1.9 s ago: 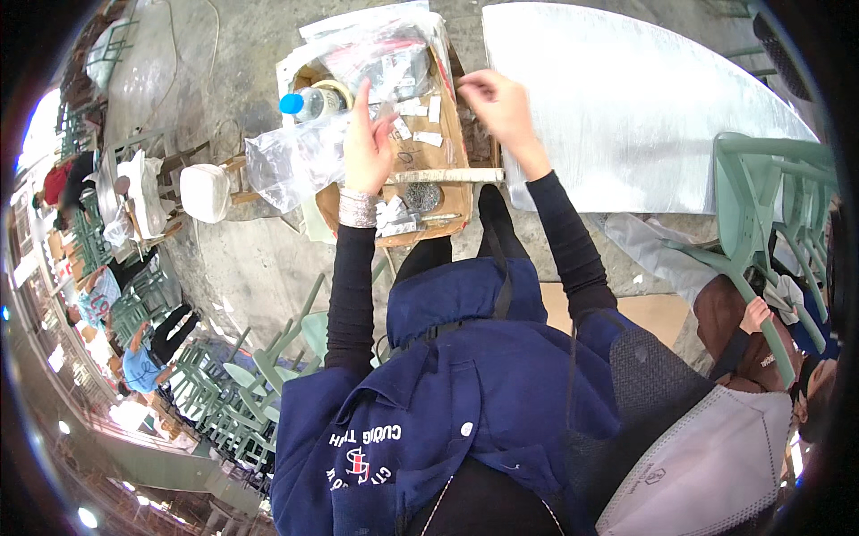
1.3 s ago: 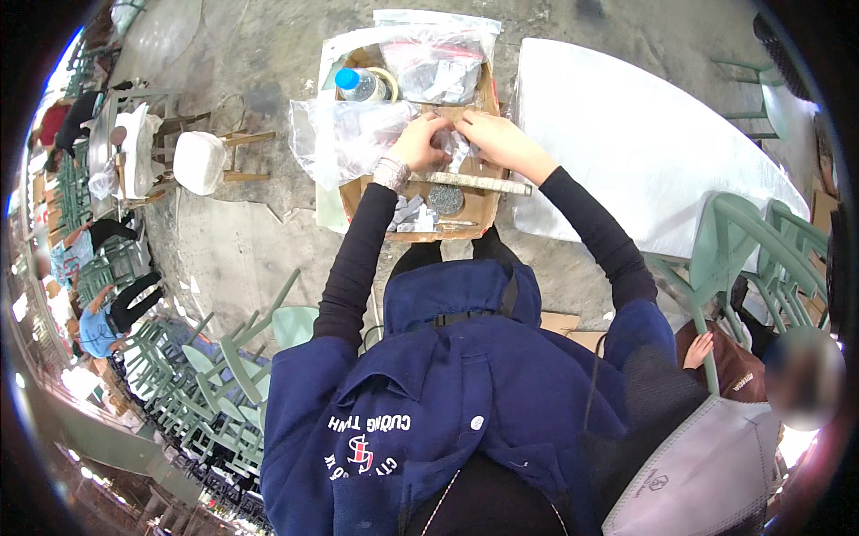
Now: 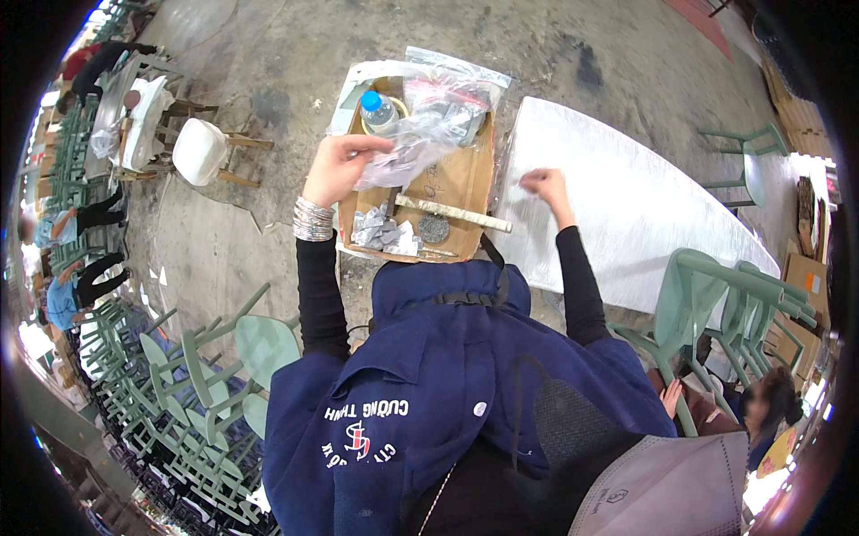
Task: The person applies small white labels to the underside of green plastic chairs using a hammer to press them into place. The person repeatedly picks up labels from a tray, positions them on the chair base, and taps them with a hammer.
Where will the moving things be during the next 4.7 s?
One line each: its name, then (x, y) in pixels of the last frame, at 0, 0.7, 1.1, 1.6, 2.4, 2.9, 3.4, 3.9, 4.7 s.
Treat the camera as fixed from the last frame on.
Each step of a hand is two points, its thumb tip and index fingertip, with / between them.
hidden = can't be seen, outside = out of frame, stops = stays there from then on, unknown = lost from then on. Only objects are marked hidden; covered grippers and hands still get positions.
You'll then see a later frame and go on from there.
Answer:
large clear plastic bag: (409, 145) (425, 135) (436, 124) (441, 124) (441, 124) (441, 133) (431, 142) (431, 142) (435, 131)
hammer with taped handle: (447, 212) (447, 212) (447, 212) (424, 171) (441, 183) stops
small clear label bag: hidden hidden hidden hidden hidden hidden (420, 208) (415, 250) (358, 252)
left hand: (367, 155)/(387, 143) (411, 97)/(418, 90) (357, 138)/(351, 142) (396, 207)/(392, 192) (413, 140)/(403, 124) (396, 113)/(399, 89) (404, 211)/(422, 201) (405, 257)/(424, 269) (354, 244)/(354, 256)
right hand: (521, 180)/(521, 178) (455, 142)/(450, 117) (474, 141)/(471, 126) (452, 192)/(451, 175) (512, 135)/(513, 135) (424, 129)/(425, 127) (428, 180)/(428, 175) (405, 240)/(401, 249) (417, 124)/(425, 117)

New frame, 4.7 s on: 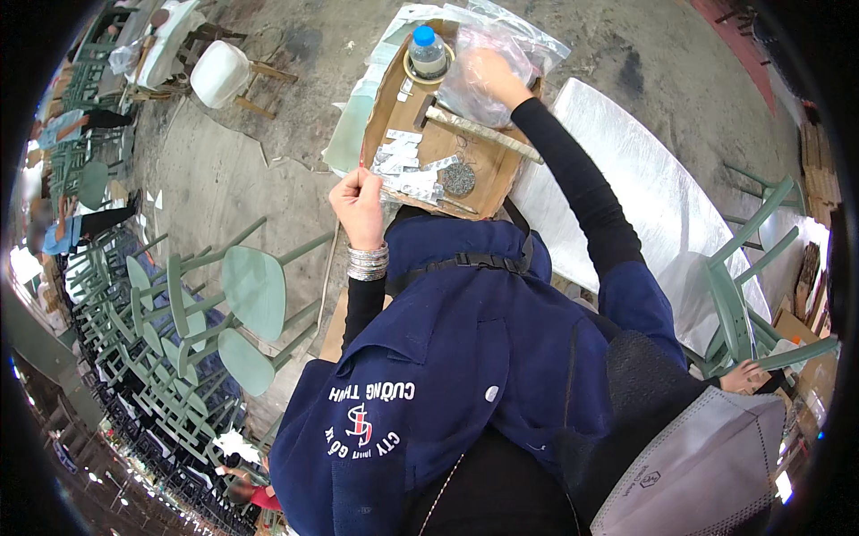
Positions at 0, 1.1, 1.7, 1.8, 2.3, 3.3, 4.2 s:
small clear label bag: (377, 186) (445, 210) (381, 153) (388, 155) (443, 193) (447, 227) (372, 190)
small clear label bag: hidden hidden hidden hidden (453, 141) (445, 180) hidden
left hand: (375, 177)/(372, 190) (448, 200)/(455, 212) (389, 160)/(388, 177) (383, 155)/(384, 171) (431, 149)/(446, 152) (438, 196)/(443, 212) (357, 190)/(367, 201)
right hand: (461, 74)/(470, 69) (462, 153)/(455, 166) (476, 61)/(480, 55) (468, 67)/(472, 61) (465, 112)/(475, 114) (435, 179)/(424, 188) (477, 52)/(477, 48)

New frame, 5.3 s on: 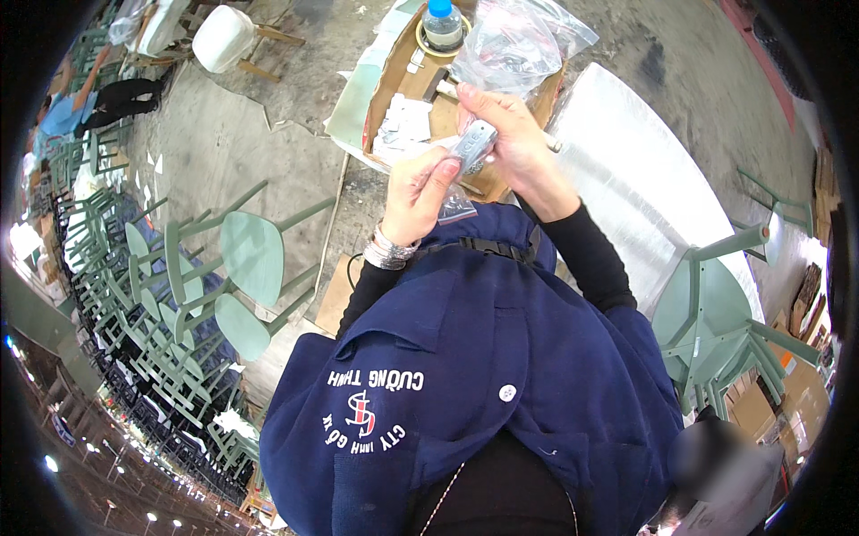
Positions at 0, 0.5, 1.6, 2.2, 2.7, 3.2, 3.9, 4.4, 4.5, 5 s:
small clear label bag: (454, 205) (451, 212) (414, 183) (440, 209) (444, 223) (381, 185) (433, 146) (446, 215) (439, 203) (421, 182)
small clear label bag: (472, 145) (450, 140) hidden hidden hidden hidden hidden hidden hidden hidden
small clear label bag: hidden hidden (505, 33) (459, 143) (449, 154) hidden hidden hidden hidden hidden
small clear label bag: hidden hidden hidden hidden hidden hidden (485, 75) (467, 158) (460, 138) (445, 146)
left hand: (452, 160)/(457, 175) (435, 153)/(448, 178) (394, 160)/(404, 170) (429, 152)/(450, 163) (430, 163)/(441, 185) (356, 164)/(368, 166) (427, 112)/(428, 92) (457, 151)/(478, 163) (454, 149)/(466, 144) (451, 165)/(449, 156)
right hand: (466, 85)/(462, 130) (449, 139)/(435, 148) (524, 42)/(527, 39) (479, 112)/(466, 124) (462, 142)/(448, 146) (501, 39)/(503, 32) (515, 68)/(507, 63) (473, 110)/(469, 104) (477, 108)/(472, 102) (463, 116)/(446, 125)

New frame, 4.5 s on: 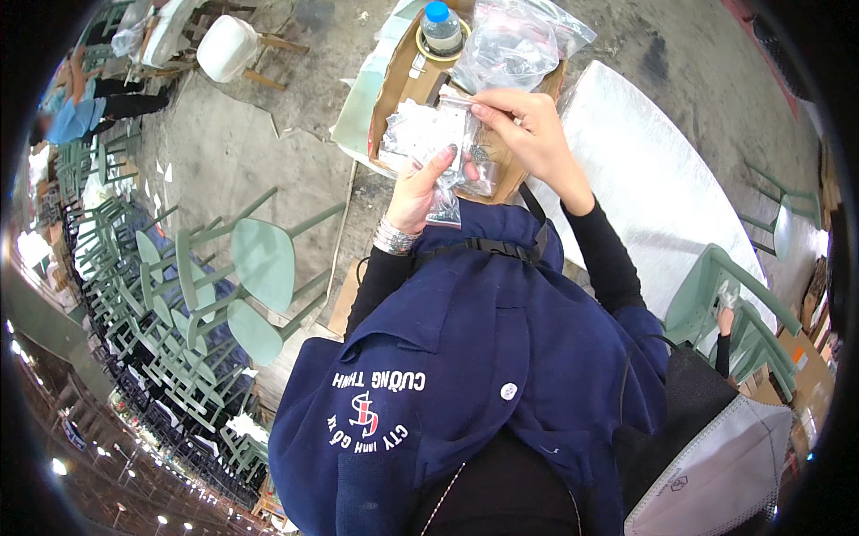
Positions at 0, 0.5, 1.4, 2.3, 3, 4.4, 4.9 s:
small clear label bag: (442, 205) (424, 185) (375, 179) (399, 181) (366, 185) (385, 168) (389, 167)
small clear label bag: (460, 141) (446, 149) (388, 157) (410, 162) hidden hidden hidden
left hand: (455, 152)/(466, 147) (453, 168)/(451, 159) (396, 178)/(397, 179) (418, 173)/(421, 179) (386, 184)/(386, 194) (405, 156)/(403, 168) (402, 154)/(403, 170)
right hand: (475, 111)/(470, 105) (464, 119)/(447, 129) (425, 133)/(430, 120) (417, 159)/(407, 169) (413, 149)/(421, 147) (452, 128)/(444, 154) (426, 141)/(431, 142)

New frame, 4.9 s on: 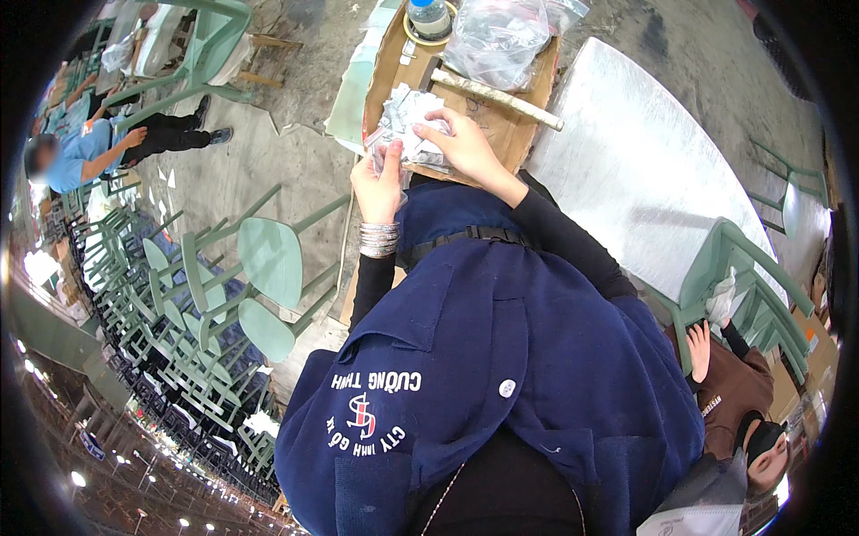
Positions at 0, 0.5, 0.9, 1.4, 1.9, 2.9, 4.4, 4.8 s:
small clear label bag: (384, 155) (400, 181) (418, 188) (425, 197) (413, 194) (523, 126) hidden hidden
left hand: (397, 142)/(399, 158) (390, 139)/(397, 134) (410, 151)/(433, 152) (429, 167)/(442, 174) (413, 154)/(418, 174) (527, 123)/(545, 109) (506, 147)/(515, 155) (485, 259)/(477, 265)
right hand: (421, 127)/(426, 127) (405, 141)/(408, 144) (434, 130)/(440, 130) (435, 119)/(428, 129) (425, 112)/(420, 117) (515, 144)/(528, 116) (551, 225)/(542, 223) (413, 283)/(407, 281)

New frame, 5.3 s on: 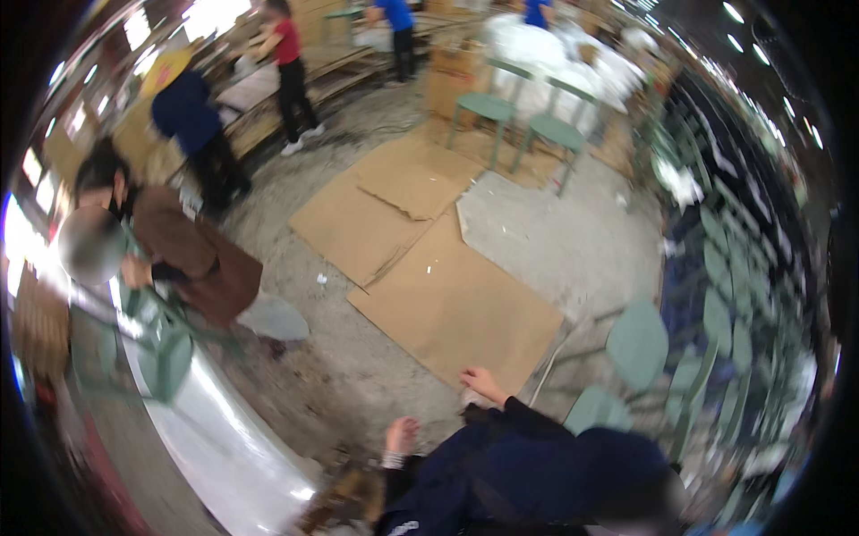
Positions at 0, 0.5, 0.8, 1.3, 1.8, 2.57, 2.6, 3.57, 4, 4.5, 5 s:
green plastic chair: (639, 344) (639, 344) (639, 344) (639, 344) (639, 344) (639, 344) (639, 344) (605, 342) (559, 316) (521, 305) (569, 289)
left hand: (399, 424)/(405, 424) (389, 454)/(393, 459) (397, 439)/(403, 442) (479, 395)/(477, 394) (498, 270)/(494, 270) (538, 256)/(535, 259) (534, 246)/(530, 248) (621, 251)/(617, 257) (632, 263)/(622, 274) (571, 256)/(566, 254) (565, 214)/(562, 215)
right hand: (462, 378)/(461, 379) (431, 170)/(419, 159) (327, 255)/(315, 251) (319, 354)/(313, 362) (431, 377)/(426, 389) (747, 264)/(759, 270) (744, 276)/(755, 283) (676, 349)/(682, 356) (611, 323)/(598, 341) (553, 314)/(552, 324) (584, 270)/(592, 287)

